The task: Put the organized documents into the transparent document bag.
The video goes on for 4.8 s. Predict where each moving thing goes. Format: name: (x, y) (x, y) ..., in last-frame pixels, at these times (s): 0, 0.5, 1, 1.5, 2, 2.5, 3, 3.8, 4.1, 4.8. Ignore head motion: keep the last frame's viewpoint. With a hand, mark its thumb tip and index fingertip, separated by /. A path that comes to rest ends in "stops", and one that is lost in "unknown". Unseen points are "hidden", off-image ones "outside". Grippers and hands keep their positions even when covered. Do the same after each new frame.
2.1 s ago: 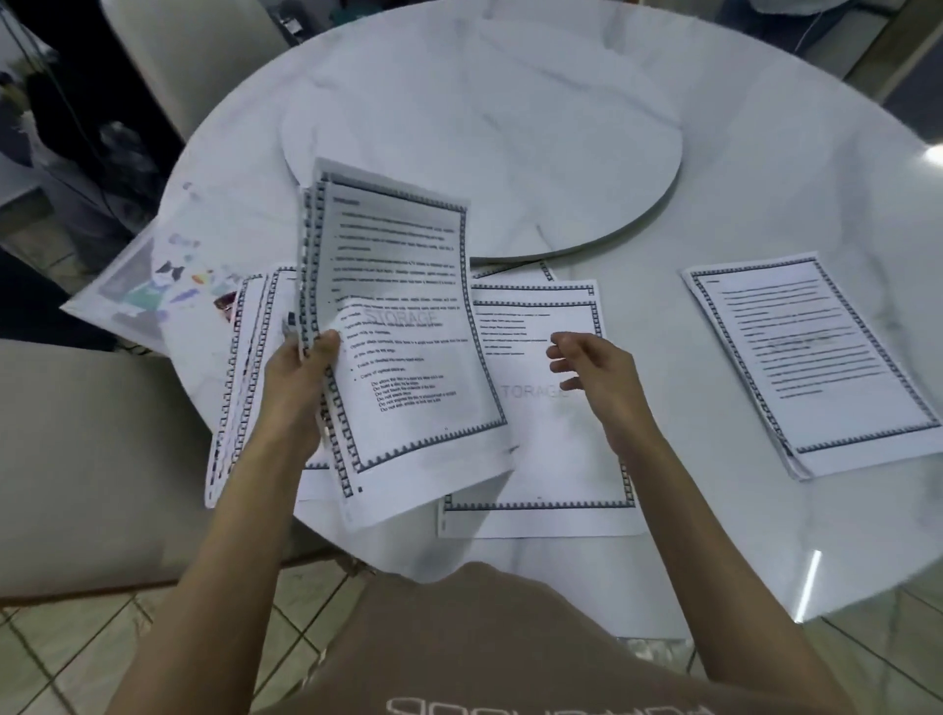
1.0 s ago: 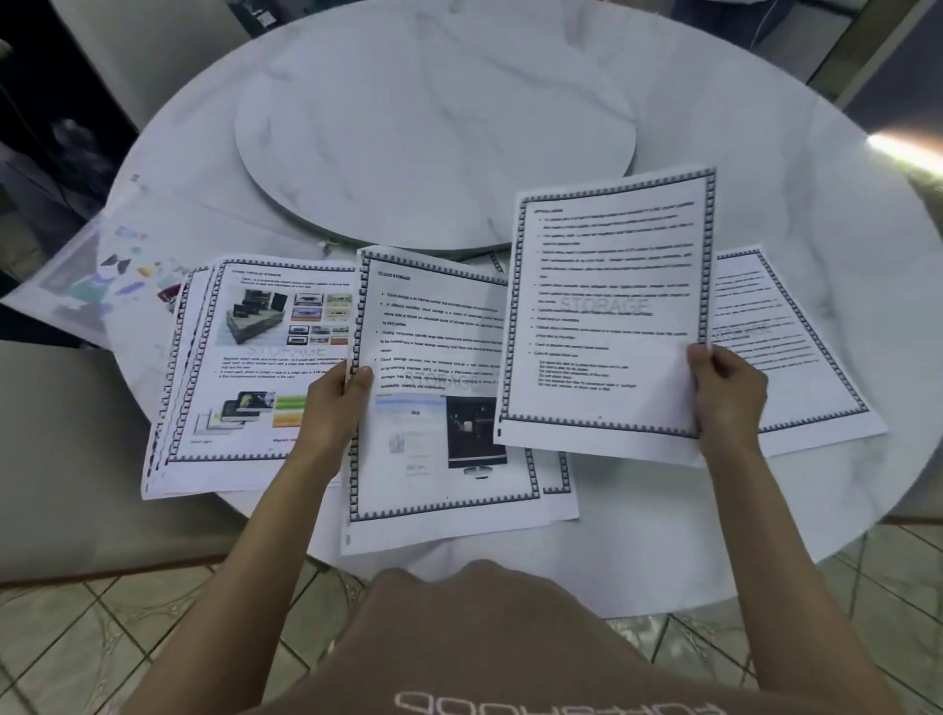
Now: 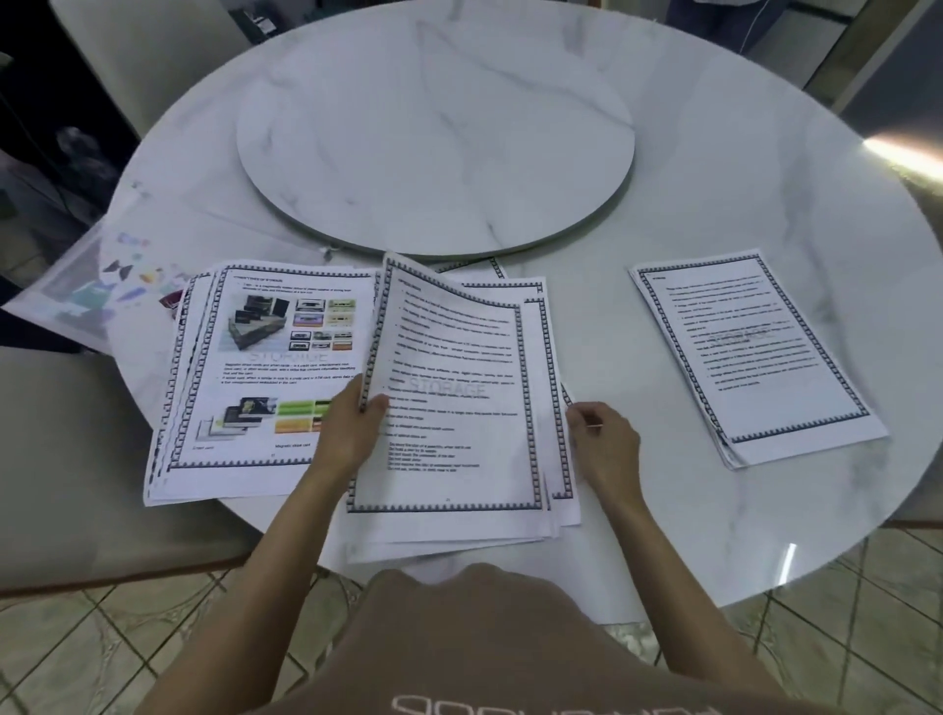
text sheet on optical discs: (449, 405) (348, 372) (373, 355) (385, 329) (311, 377) (243, 395) (243, 386) (120, 259) (62, 251) (60, 256)
mostly blank STORAGE sheet: (548, 405) (494, 394) (534, 359) (517, 319) hidden hidden hidden hidden hidden hidden
sheet with blue table: hidden hidden hidden hidden (439, 369) (426, 374) (427, 367) (466, 327) (370, 351) (280, 373)
left hand: (381, 390)/(381, 372) (268, 381)/(272, 365) (295, 364)/(306, 348) (310, 345)/(312, 330) (245, 382)/(244, 373) (171, 398)/(166, 385) (168, 389)/(165, 369) (36, 308)/(71, 289) outside/(21, 288) outside/(28, 287)
right hand: (575, 411)/(567, 408) (541, 402)/(560, 383) (583, 361)/(579, 357) (494, 336)/(491, 328) (498, 382)/(500, 375) (486, 390)/(517, 365) (510, 374)/(508, 371) (558, 343)/(569, 332) (466, 355)/(472, 345) (404, 357)/(412, 347)

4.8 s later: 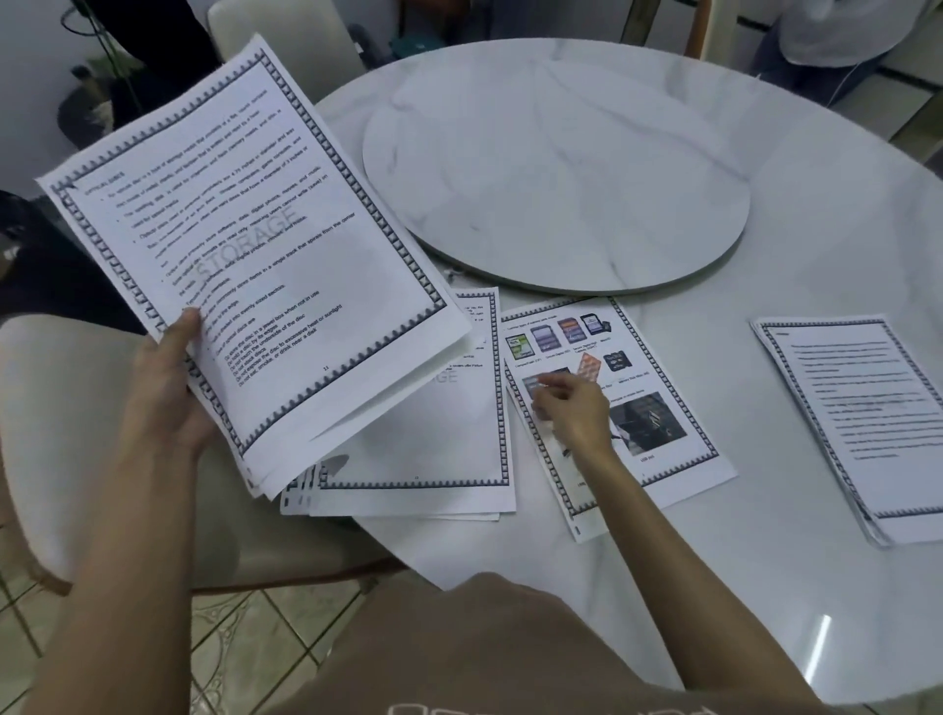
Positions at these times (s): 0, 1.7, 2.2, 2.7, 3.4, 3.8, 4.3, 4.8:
text sheet on optical discs: (253, 262) (645, 390) (636, 411) (620, 445) (604, 447) (476, 405) (408, 392) (413, 391)
sheet with monitor picture: hidden hidden hidden hidden hidden (650, 460) (651, 450) (774, 379)
left hand: (200, 307)/(215, 288) (569, 391)/(580, 385) (574, 404)/(567, 392) (541, 419)/(538, 430) (531, 419)/(516, 423) (404, 366)/(394, 365) (328, 364)/(311, 355) (452, 370)/(451, 349)

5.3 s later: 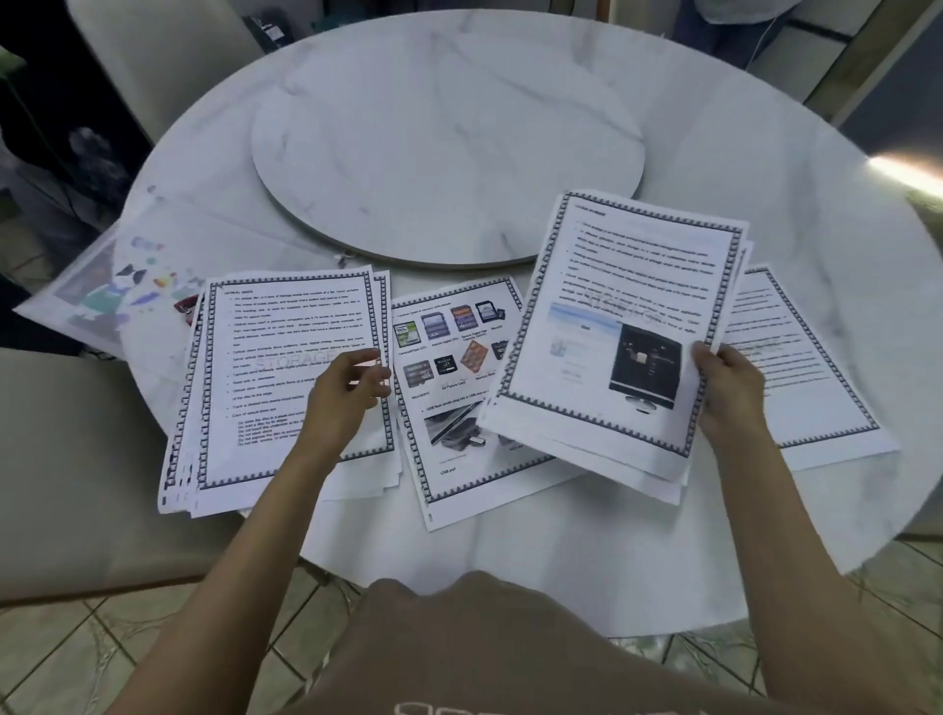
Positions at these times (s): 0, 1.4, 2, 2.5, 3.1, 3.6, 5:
sheet with monitor picture: (622, 327) (492, 373) (474, 378) (368, 328) (300, 301) (233, 277) (261, 346)
mostly blank STORAGE sheet: hidden (591, 331) (595, 395) (549, 392) (521, 359) (482, 337) (374, 384)
left hand: (377, 364)/(380, 350) (403, 385)/(415, 399) (387, 398)/(400, 410) (287, 365)/(301, 362) (217, 352)/(235, 347) (156, 331)/(177, 328) (170, 366)/(190, 363)
right hand: (690, 347)/(688, 343) (580, 354)/(575, 360) (617, 360)/(609, 370) (616, 357)/(607, 362) (580, 327)/(574, 325) (537, 312)/(525, 311) (431, 333)/(434, 325)

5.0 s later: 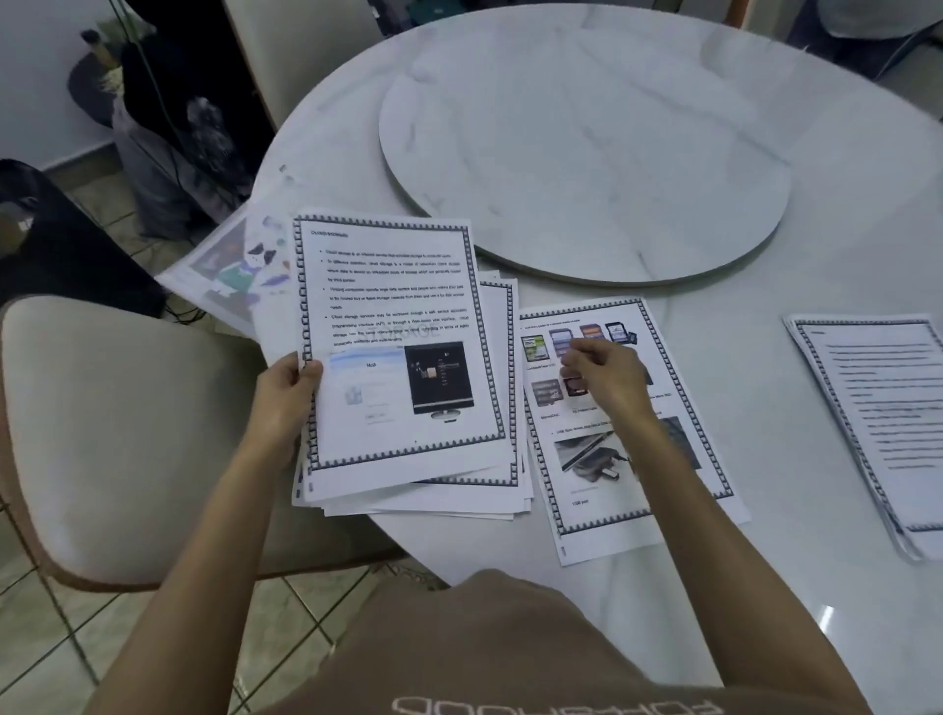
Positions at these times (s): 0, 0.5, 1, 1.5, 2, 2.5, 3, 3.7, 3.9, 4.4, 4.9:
sheet with monitor picture: (398, 346) (415, 370) (419, 377) (455, 403) (521, 413) (506, 421) hidden hidden hidden hidden hidden
sheet with memory card pictures: (604, 425) (604, 425) (609, 415) (677, 420) (742, 386) (645, 404) (573, 426) hidden hidden hidden hidden
stack of printed documents: (420, 494) (420, 494) (423, 405) (461, 428) (530, 444) (550, 466) (567, 447) (575, 402) (631, 339) (677, 315) (662, 322)
left hand: (316, 358)/(329, 355) (333, 366)/(311, 349) (353, 389)/(315, 375) (389, 415)/(365, 391) (465, 429)/(441, 407) (498, 451)/(481, 425) (486, 413)/(468, 413) (509, 388)/(513, 368) (545, 342)/(546, 313) (606, 325)/(578, 293) (580, 357)/(566, 327)
right hand: (571, 353)/(570, 344) (659, 397)/(672, 384) (657, 416)/(709, 406) (756, 413)/(747, 435) (831, 388)/(818, 403) (726, 399)/(715, 409) (651, 410)/(658, 389) (657, 392)/(651, 384) (727, 339)/(717, 323) (775, 334)/(765, 313) (753, 371)/(743, 353)

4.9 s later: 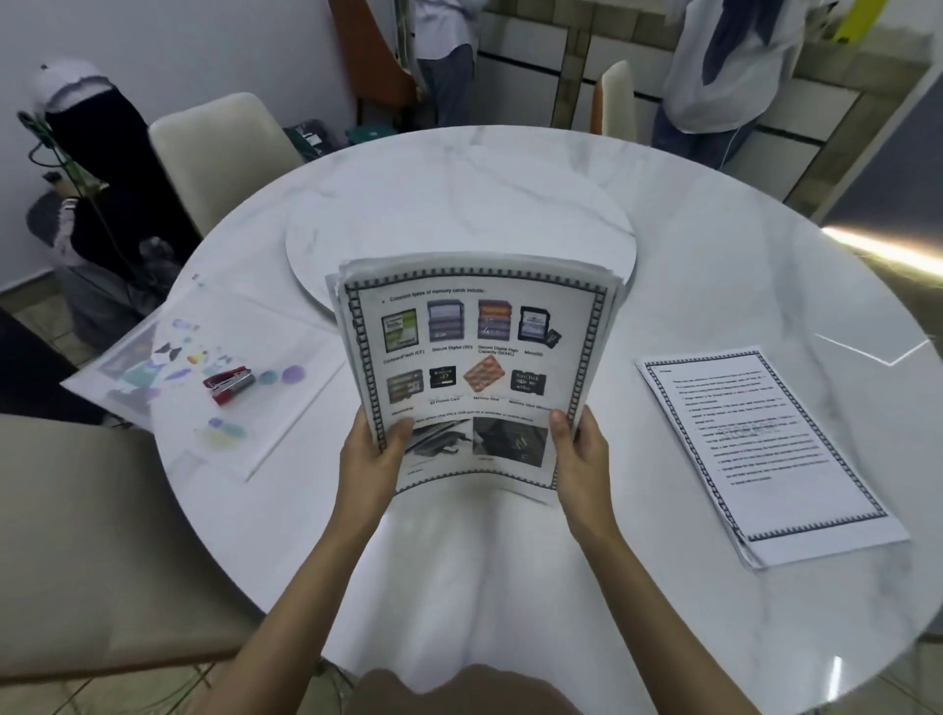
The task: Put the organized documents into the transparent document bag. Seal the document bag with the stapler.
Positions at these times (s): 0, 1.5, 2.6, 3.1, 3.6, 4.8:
stack of printed documents: (474, 376) (472, 491) (472, 491) (467, 488) (468, 481) (472, 489)
left hand: (408, 412)/(401, 388) (367, 430)/(390, 447) (381, 443)/(393, 454) (388, 457)/(374, 426) (438, 623)/(461, 573) (348, 466)/(350, 435)
right hand: (552, 408)/(544, 394) (561, 430)/(563, 417) (567, 452)/(559, 447) (541, 421)/(546, 409) (513, 375)/(518, 352) (521, 406)/(523, 387)

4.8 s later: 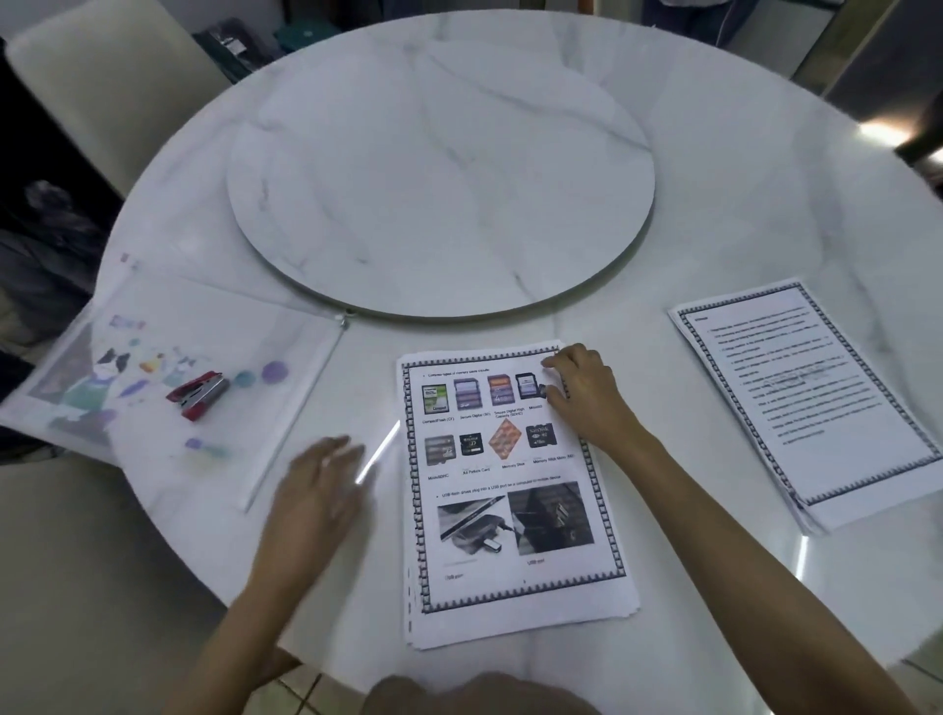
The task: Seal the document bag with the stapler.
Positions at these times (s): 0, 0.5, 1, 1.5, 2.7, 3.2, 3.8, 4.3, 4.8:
stack of printed documents: (508, 486) (508, 486) (508, 486) (508, 486) (508, 486) (501, 483) (520, 500) (576, 381) (557, 389)
small red stapler: (197, 394) (210, 381) (295, 392) (532, 453) hidden (657, 444) (657, 444) (657, 444) hidden
left hand: (364, 484)/(359, 445) (215, 399)/(195, 377) (308, 394)/(306, 382) (537, 439)/(526, 414) (382, 392)/(366, 378) (416, 385)/(400, 394) (430, 398)/(436, 397) (442, 262)/(435, 246) (434, 346)/(427, 328)
right hand: (549, 382)/(547, 358) (568, 403)/(565, 378) (556, 418)/(551, 394) (537, 443)/(521, 427) (595, 404)/(598, 377) (560, 385)/(562, 397) (580, 385)/(570, 393) (701, 293)/(695, 305) (654, 358)/(641, 352)

